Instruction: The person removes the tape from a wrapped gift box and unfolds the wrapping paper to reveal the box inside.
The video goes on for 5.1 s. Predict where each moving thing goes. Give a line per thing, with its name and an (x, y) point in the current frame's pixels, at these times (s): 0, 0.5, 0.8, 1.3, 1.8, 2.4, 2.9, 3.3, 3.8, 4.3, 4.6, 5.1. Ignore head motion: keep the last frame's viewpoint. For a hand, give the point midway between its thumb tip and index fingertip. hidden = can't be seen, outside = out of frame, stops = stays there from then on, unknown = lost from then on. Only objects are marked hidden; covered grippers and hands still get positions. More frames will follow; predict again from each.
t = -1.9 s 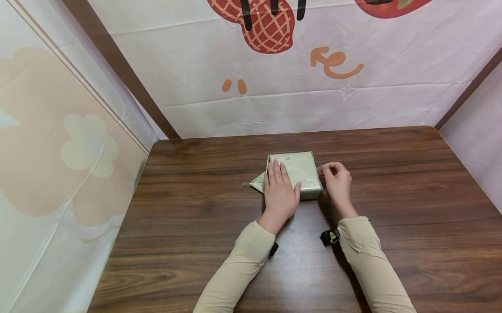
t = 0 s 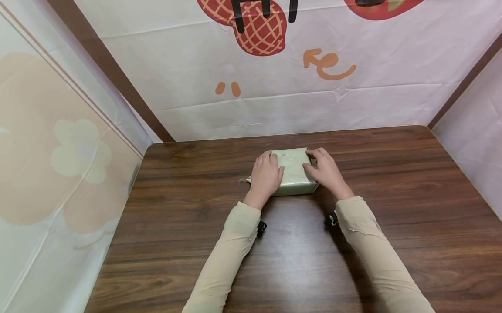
green and peach wrapping paper: (290, 172) (291, 173) (292, 173) (294, 180) (289, 193) (294, 204) (293, 204) (292, 202) (289, 198) (289, 194) stops
pink gift box: hidden hidden hidden hidden (293, 183) (293, 183) (293, 183) (290, 180) (289, 176) stops
left hand: (269, 162) (269, 157) (272, 158) (275, 175) (272, 223) (270, 228) (272, 225) (272, 215) (270, 213) (269, 208) (269, 208) unknown
right hand: (295, 157) (293, 158) (293, 161) (301, 178) (312, 219) (306, 219) (299, 213) (295, 210) (293, 206) (292, 202) (293, 201) (295, 210)

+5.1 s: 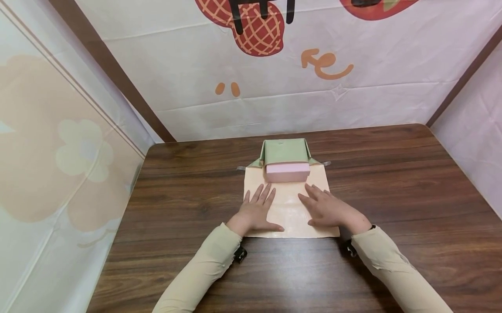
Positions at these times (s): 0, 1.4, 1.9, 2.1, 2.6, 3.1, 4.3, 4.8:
right hand: (294, 208) (299, 222) (303, 226) (303, 226) (301, 208) (293, 182) (296, 151) (298, 147)

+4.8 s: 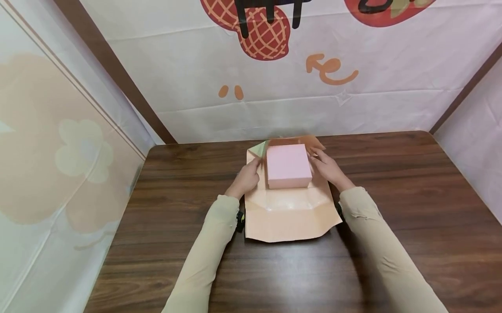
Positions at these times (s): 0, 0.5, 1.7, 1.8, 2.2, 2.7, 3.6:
left hand: (248, 163) (249, 161) (252, 158) (252, 158) (252, 158) (252, 169) (259, 197)
right hand: (301, 152) (297, 151) (294, 150) (294, 150) (297, 153) (299, 166) (301, 195)

